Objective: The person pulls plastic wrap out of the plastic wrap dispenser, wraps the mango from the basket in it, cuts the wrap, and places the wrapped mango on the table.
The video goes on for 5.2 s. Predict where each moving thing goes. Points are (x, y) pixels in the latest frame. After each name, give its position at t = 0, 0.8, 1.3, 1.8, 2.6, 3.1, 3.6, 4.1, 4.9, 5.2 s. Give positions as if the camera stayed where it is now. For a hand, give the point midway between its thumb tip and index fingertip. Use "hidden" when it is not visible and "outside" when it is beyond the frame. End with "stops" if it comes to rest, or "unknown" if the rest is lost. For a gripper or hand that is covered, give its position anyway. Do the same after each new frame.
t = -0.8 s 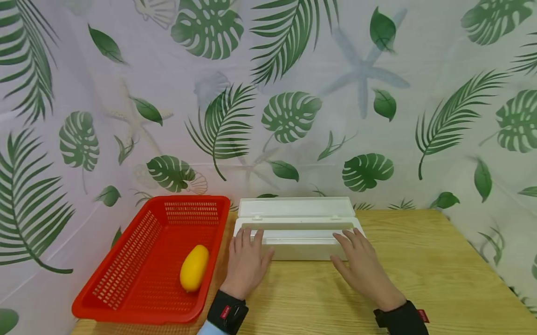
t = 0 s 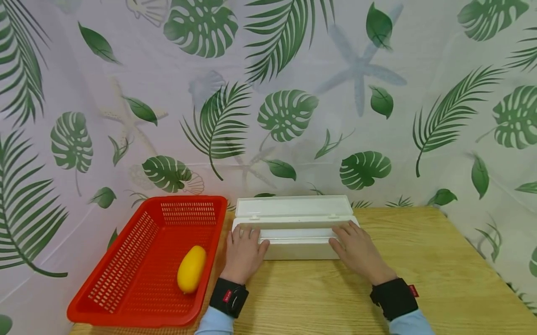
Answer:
left hand: (272, 230) (267, 227) (264, 227) (263, 226) (262, 226) (262, 224) (261, 223) (262, 226) stops

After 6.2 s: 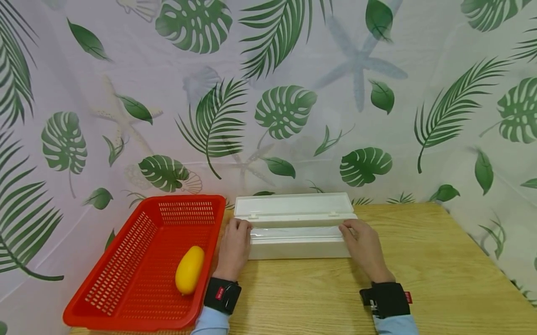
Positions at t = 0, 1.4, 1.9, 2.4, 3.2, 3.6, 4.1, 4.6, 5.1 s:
left hand: (261, 224) (260, 219) (259, 218) (259, 217) (259, 215) stops
right hand: (343, 222) (346, 217) (347, 216) (348, 215) (349, 213) stops

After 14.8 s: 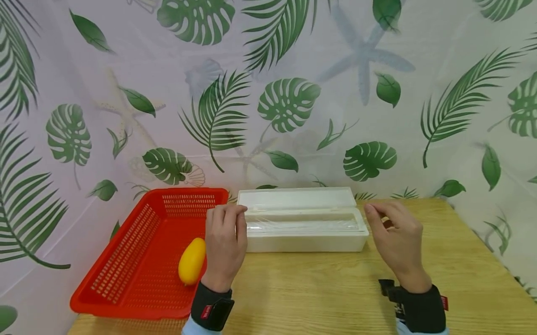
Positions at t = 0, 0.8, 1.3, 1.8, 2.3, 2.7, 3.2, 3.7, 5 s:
clear plastic wrap: (304, 218) (305, 230) (305, 241) (305, 254) (304, 264) (303, 267) stops
left hand: (256, 208) (255, 227) (254, 246) (254, 270) (253, 287) (255, 290) (256, 291) (257, 294) (261, 298)
right hand: (367, 206) (372, 229) (374, 249) (370, 271) (368, 290) (365, 296) (364, 299) (363, 300) (359, 301)

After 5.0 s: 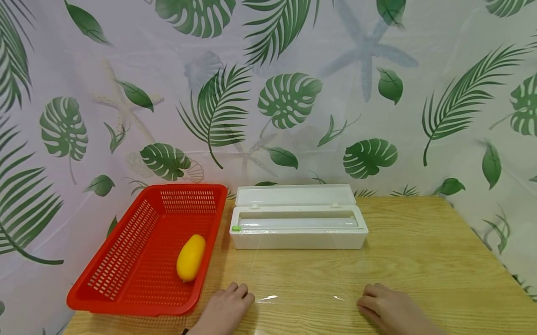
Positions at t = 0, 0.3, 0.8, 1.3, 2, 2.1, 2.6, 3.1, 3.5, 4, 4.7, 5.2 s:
right hand: (358, 298) (358, 299) (355, 296) (358, 292) (360, 295) (361, 296) (361, 296) (359, 296) (361, 296) (358, 295) (354, 293) (351, 290)

